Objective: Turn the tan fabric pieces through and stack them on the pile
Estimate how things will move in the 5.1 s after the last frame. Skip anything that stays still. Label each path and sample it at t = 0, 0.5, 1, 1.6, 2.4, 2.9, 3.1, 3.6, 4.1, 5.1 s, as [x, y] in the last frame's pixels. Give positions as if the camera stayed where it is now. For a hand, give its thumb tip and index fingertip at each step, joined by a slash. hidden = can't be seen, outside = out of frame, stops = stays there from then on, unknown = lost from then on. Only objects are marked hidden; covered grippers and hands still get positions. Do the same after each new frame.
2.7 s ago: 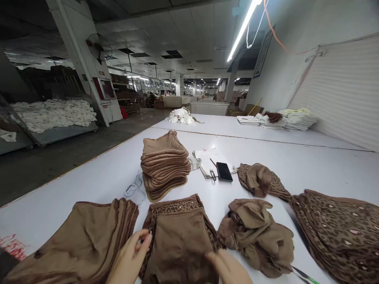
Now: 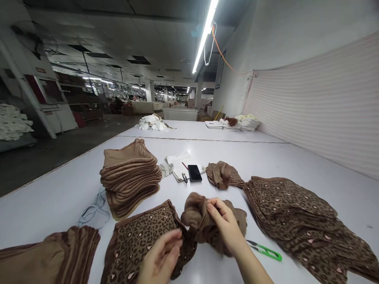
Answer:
tan fabric piece: [198, 215] [171, 256] [145, 265] [153, 268] [166, 265] [166, 269] [167, 269] [137, 254] [151, 251] [148, 238]
right hand: [208, 204]/[206, 211] [185, 228]/[189, 231] [167, 252]/[165, 249] [174, 239]/[165, 232] [168, 251]/[173, 258] [167, 253]/[169, 261] [167, 256]/[161, 259] [174, 219]/[169, 215] [178, 214]/[175, 216] [170, 237]/[173, 242]

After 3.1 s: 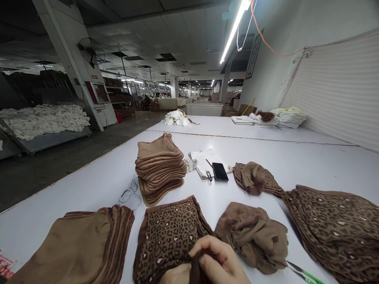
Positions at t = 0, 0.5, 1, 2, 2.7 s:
tan fabric piece: [197, 270] [167, 244] [180, 246] [175, 230] [170, 233]
right hand: [197, 257]/[190, 257] [202, 218]/[196, 212] [207, 214]/[203, 215] [196, 235]/[199, 240] [187, 237]/[191, 252]

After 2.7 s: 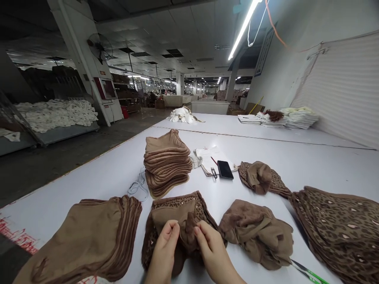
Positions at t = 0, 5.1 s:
tan fabric piece: [178, 223] outside
left hand: [180, 222]/[180, 224] outside/[34, 268]

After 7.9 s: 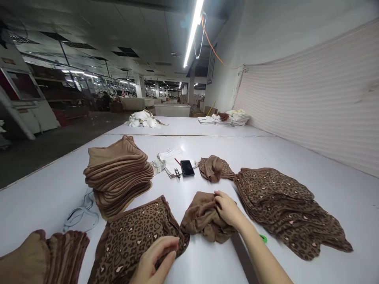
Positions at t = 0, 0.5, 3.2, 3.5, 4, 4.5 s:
tan fabric piece: [207, 209] [171, 253] [144, 259] [142, 255] [146, 246] [137, 244]
left hand: [173, 252]/[180, 244] [165, 234]/[167, 233] [111, 258]/[113, 259] [115, 243]/[118, 244] [127, 226]/[131, 223] [120, 225]/[114, 218]
right hand: [216, 205]/[212, 204] [175, 213]/[179, 227] [166, 215]/[168, 223] [170, 216]/[168, 214] [172, 206]/[168, 203] [165, 220]/[169, 228]

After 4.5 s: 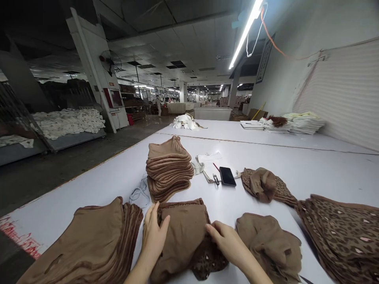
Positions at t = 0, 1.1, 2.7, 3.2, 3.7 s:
tan fabric piece: [181, 235] [195, 237] [206, 241] [217, 253] [203, 249]
left hand: [169, 212]/[164, 203] [186, 226]/[191, 231] [201, 250]/[207, 237] unknown
right hand: [207, 223]/[210, 233] [203, 230]/[202, 229] [218, 233]/[216, 237] [246, 232]/[248, 252] [240, 235]/[255, 257]

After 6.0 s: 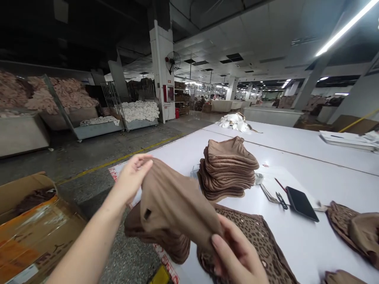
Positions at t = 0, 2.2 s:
tan fabric piece: [176, 204] [191, 208]
left hand: [151, 159]/[156, 157] outside
right hand: [207, 226]/[205, 209] outside

